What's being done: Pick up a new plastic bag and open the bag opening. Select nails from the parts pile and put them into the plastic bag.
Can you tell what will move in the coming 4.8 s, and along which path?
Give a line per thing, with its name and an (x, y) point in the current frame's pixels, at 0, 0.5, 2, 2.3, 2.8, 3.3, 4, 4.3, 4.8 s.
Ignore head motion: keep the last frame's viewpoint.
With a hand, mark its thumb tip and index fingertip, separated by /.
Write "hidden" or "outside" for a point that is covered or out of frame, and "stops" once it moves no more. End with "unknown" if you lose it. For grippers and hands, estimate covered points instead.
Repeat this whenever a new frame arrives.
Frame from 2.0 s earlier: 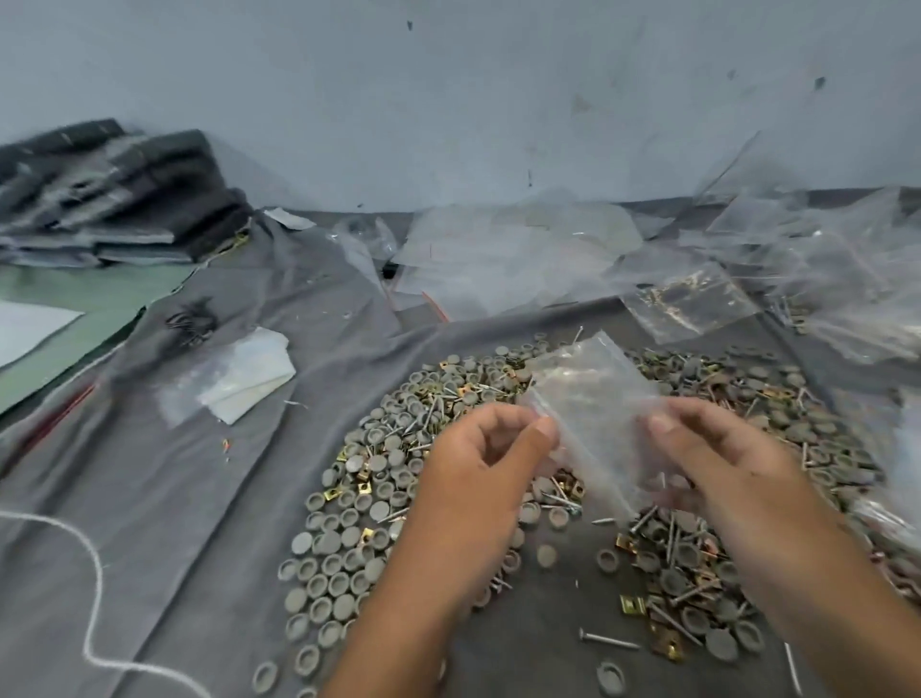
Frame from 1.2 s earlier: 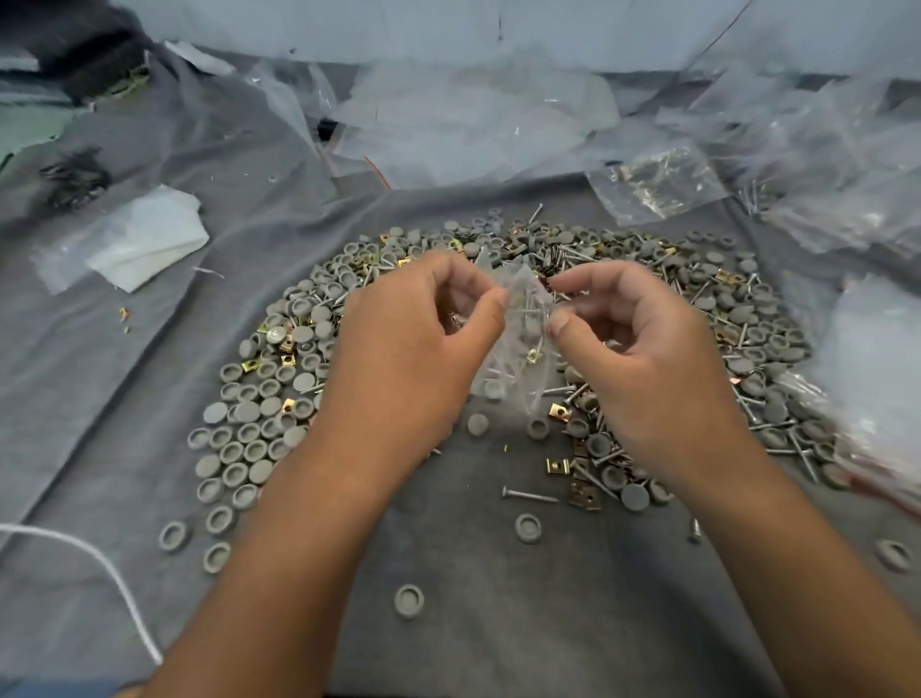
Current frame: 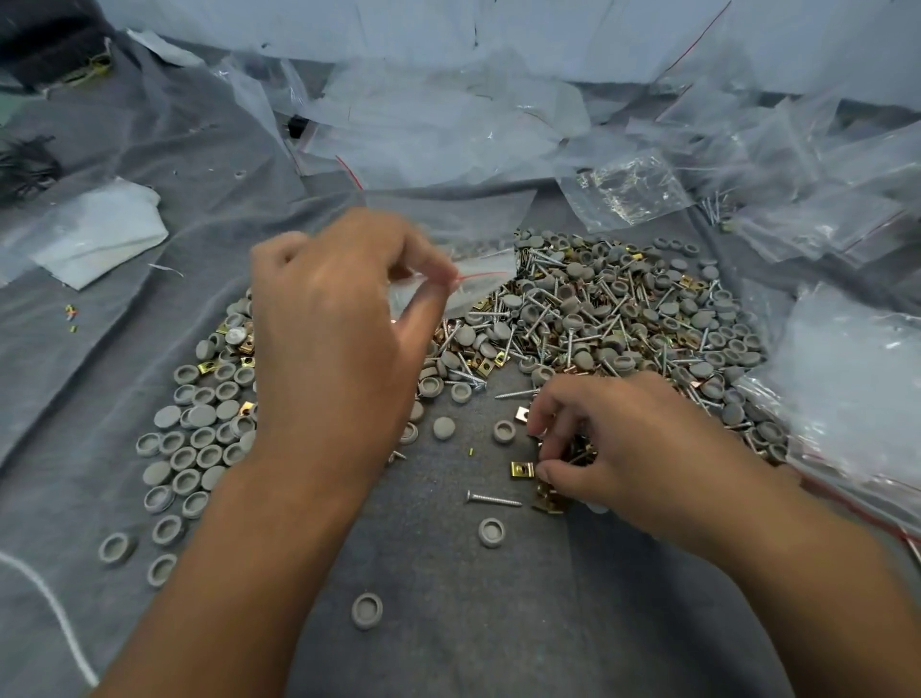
small clear zip bag: (463, 256) (480, 287) (498, 335) (498, 340) (466, 282) (487, 308) stops
steel nails: hidden hidden hidden hidden hidden hidden (570, 411) (567, 379) (507, 313)
left hand: (457, 266)/(443, 266) (451, 286)/(481, 278) (512, 377)/(520, 299) (523, 382)/(525, 294) (472, 335)/(467, 242) (491, 356)/(496, 270) (491, 349)/(491, 267) (489, 347)/(490, 267) (507, 357)/(511, 278)
right hand: (526, 466)/(526, 433) (476, 501)/(465, 458) (506, 358)/(523, 323) (505, 342)/(537, 304) (566, 465)/(562, 429) (570, 401)/(554, 396) (565, 420)/(579, 412) (564, 393)/(552, 380) (497, 325)/(494, 313)

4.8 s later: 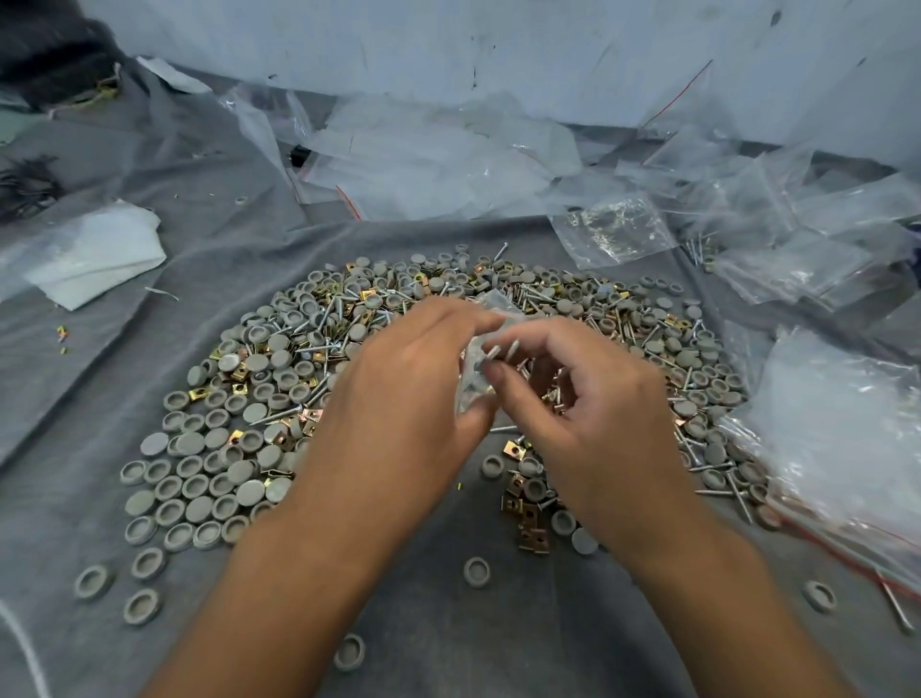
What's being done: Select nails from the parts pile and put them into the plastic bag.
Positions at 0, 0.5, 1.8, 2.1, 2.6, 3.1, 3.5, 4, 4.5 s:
small clear zip bag: (482, 353) (480, 347) (475, 347) (472, 347) (473, 347) (476, 351) (483, 354) (473, 346) (465, 337)
steel nails: hidden hidden (533, 391) (529, 386) (548, 338) (523, 330) (494, 371) hidden hidden
left hand: (497, 395)/(503, 319) (493, 389)/(487, 309) (491, 389)/(484, 304) (490, 388)/(482, 300) (488, 384)/(480, 303) (497, 393)/(488, 305) (502, 400)/(494, 317) (488, 389)/(482, 300) (471, 382)/(468, 294)
right hand: (488, 365)/(485, 353) (552, 321)/(554, 316) (536, 396)/(542, 390) (535, 389)/(538, 380) (556, 340)/(566, 337) (537, 339)/(542, 324) (513, 366)/(513, 351) (533, 374)/(535, 364) (491, 441)/(496, 427)

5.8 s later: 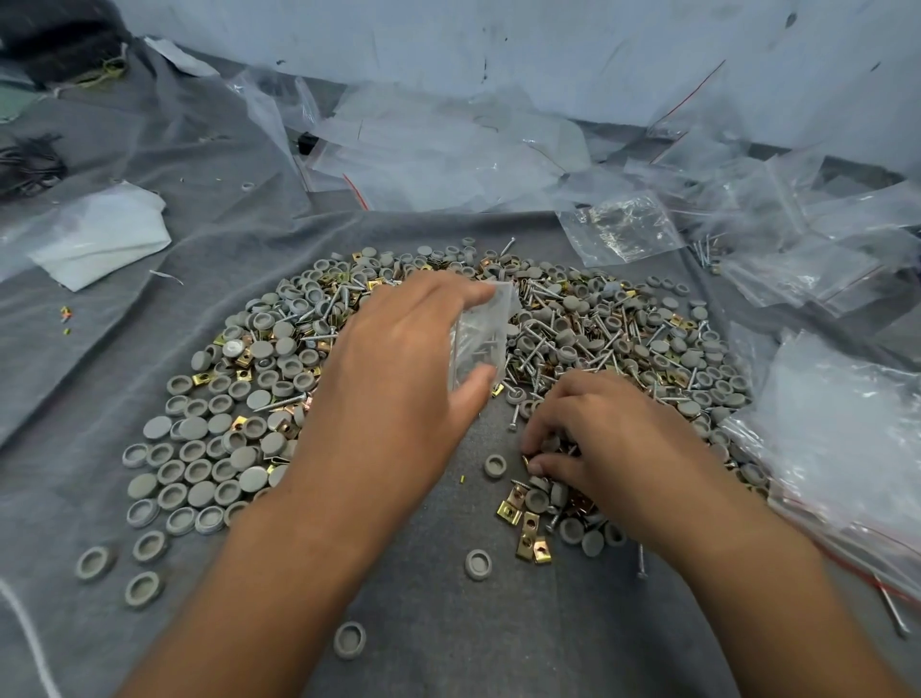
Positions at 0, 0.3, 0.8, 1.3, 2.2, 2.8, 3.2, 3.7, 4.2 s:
brass square clips: (530, 462) (545, 341) hidden hidden hidden hidden hidden hidden hidden
brass square clips: (508, 511) (508, 511) (508, 511) (508, 511) (506, 511) (527, 340) hidden hidden hidden
brass square clips: hidden hidden hidden hidden hidden (532, 526) (532, 526) (532, 526) (485, 496)
left hand: (490, 370)/(483, 288) (499, 376)/(491, 290) (498, 381)/(498, 304) (496, 379)/(490, 296) (492, 380)/(486, 296) (505, 388)/(497, 304) (504, 377)/(500, 302) (497, 384)/(491, 298) (487, 383)/(485, 299)
right hand: (512, 457)/(512, 442) (559, 334)/(551, 344) (500, 357)/(512, 336) (481, 539)/(478, 476) (489, 505)/(485, 484) (529, 345)/(531, 333) (499, 353)/(512, 316) (511, 542)/(506, 487) (480, 501)/(490, 486)

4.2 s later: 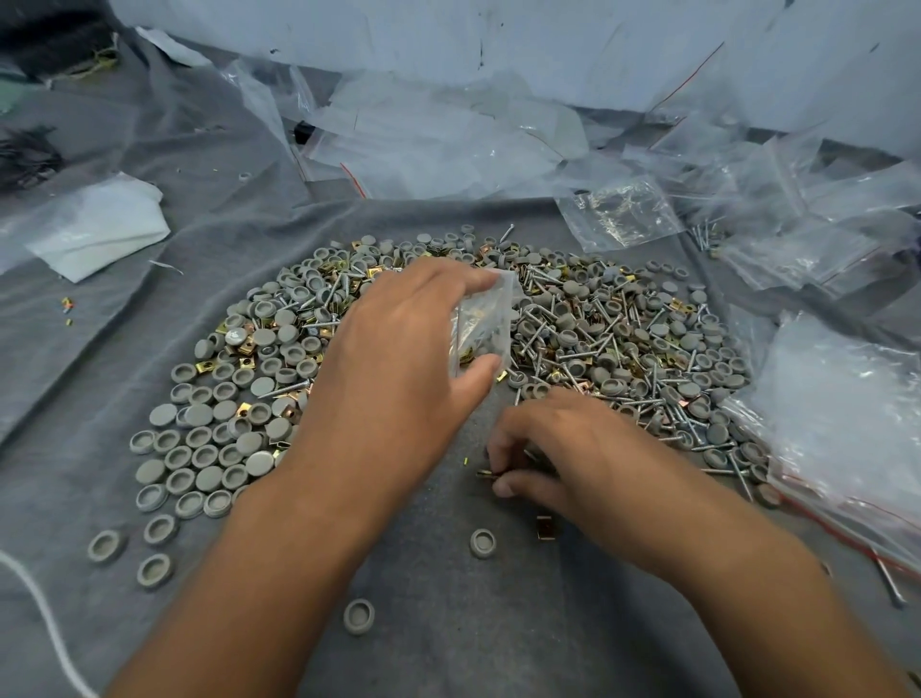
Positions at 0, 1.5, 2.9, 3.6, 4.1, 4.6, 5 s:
small clear zip bag: (484, 319) (487, 328) (481, 321) (458, 289) (424, 255) (430, 268) (438, 273)
brass square clips: (489, 474) (536, 308) hidden hidden hidden hidden hidden
grey plastic cap: hidden hidden hidden (428, 434) (428, 434) (428, 434) (445, 395)
left hand: (489, 365)/(486, 281) (478, 355)/(494, 300) (485, 360)/(494, 283) (475, 334)/(469, 246) (441, 297)/(412, 203) (442, 308)/(428, 219) (450, 316)/(441, 230)
right hand: (484, 481)/(493, 466) (537, 328)/(545, 317) (466, 546)/(472, 522) (496, 361)/(510, 344) (413, 424)/(394, 395) (429, 425)/(430, 414) (450, 400)/(442, 396)

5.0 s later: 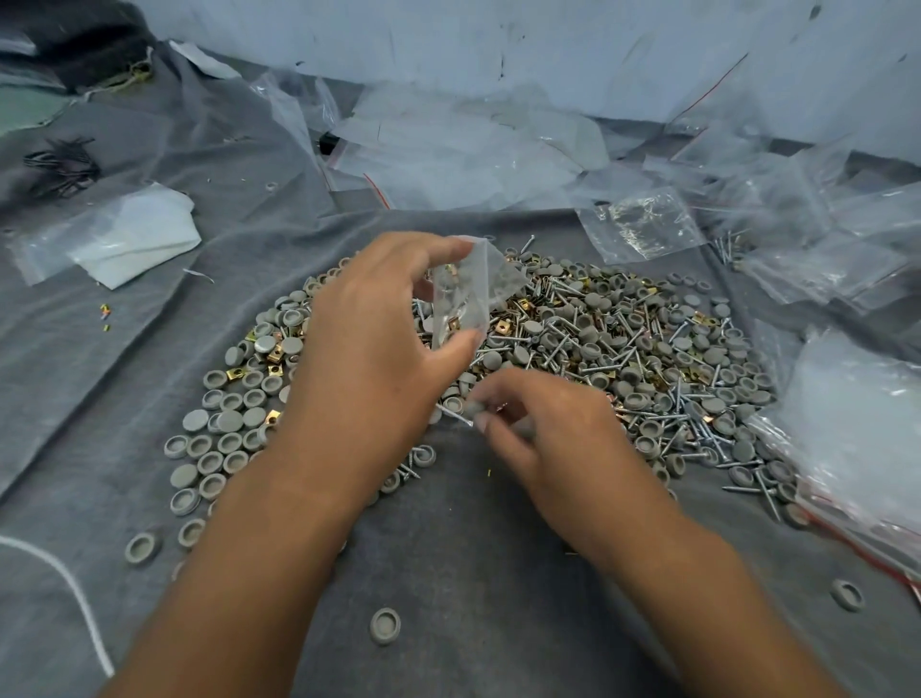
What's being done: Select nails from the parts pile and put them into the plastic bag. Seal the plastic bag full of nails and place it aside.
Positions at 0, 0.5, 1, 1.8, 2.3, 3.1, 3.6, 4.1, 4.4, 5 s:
small clear zip bag: (468, 288) (520, 344) (513, 336) (465, 288) (472, 298) (521, 341) (533, 337) (604, 348) (557, 330) (542, 372)
grey plastic cap: (473, 409) (532, 342) hidden hidden hidden hidden hidden hidden hidden hidden
grey plastic cap: hidden hidden hidden (445, 436) (442, 426) (552, 329) hidden hidden hidden hidden
left hand: (479, 330)/(473, 246) (520, 382)/(536, 306) (525, 374)/(530, 289) (475, 331)/(463, 239) (482, 339)/(474, 252) (525, 381)/(533, 296) (495, 329)/(564, 285) (580, 326)/(562, 293) (519, 266)/(526, 251) (579, 327)/(544, 267)
right hand: (476, 412)/(468, 408) (536, 361)/(544, 334) (536, 343)/(548, 336) (461, 435)/(437, 421) (451, 417)/(449, 424) (559, 331)/(571, 322) (573, 305)/(568, 276) (668, 270)/(653, 266) (649, 288)/(633, 284) (587, 313)/(570, 321)

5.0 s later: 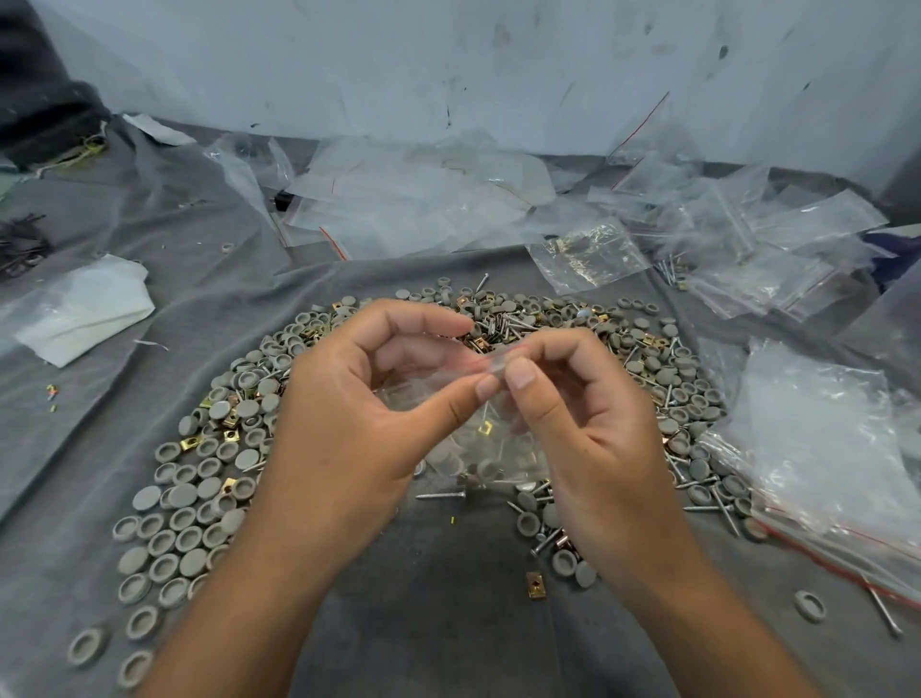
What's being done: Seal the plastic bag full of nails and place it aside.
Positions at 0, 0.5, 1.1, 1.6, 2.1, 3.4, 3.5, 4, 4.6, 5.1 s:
small clear zip bag: (475, 425) (477, 429) (480, 432) (484, 439) (493, 413) (521, 414) (522, 417) (529, 412) (763, 112) (763, 226)
left hand: (503, 380)/(469, 324) (505, 384)/(462, 327) (512, 370)/(460, 320) (497, 392)/(452, 350) (488, 366)/(430, 355) (477, 363)/(399, 353) (480, 363)/(411, 344) (485, 379)/(427, 335) (416, 310)/(405, 285) (416, 324)/(408, 291)
right hand: (513, 363)/(498, 372) (509, 367)/(498, 373) (515, 370)/(502, 374) (501, 388)/(495, 396) (536, 377)/(526, 374) (520, 384)/(563, 318) (512, 384)/(563, 313) (529, 376)/(573, 311) (773, 29)/outside (773, 433)/(765, 379)

